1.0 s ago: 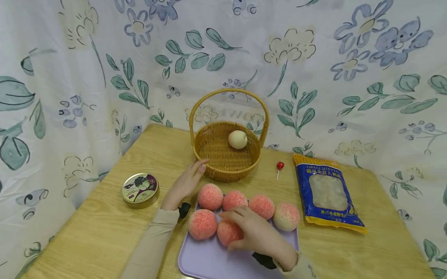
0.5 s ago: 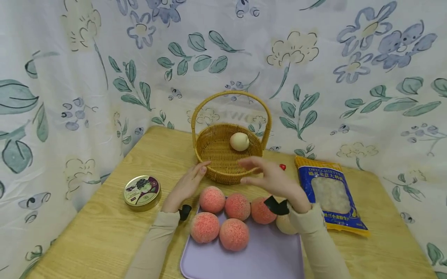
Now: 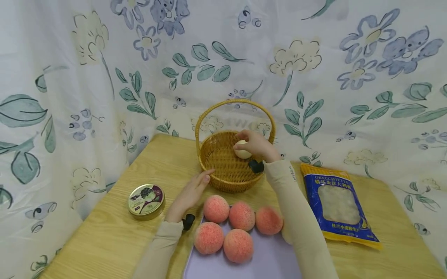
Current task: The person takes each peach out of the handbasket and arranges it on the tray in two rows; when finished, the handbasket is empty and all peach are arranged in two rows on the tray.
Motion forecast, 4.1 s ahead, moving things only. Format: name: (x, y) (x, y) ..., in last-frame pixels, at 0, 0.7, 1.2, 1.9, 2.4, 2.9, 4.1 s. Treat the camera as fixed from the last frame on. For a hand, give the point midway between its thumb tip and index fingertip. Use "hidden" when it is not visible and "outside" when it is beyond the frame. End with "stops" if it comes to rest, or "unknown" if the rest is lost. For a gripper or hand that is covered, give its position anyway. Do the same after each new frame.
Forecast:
pink and cream peach: (242, 150) (241, 150) (237, 158) (235, 163) (235, 154) (248, 180) (264, 249)
right hand: (231, 142) (230, 144) (228, 153) (225, 156) (224, 152) (235, 180) (252, 253)

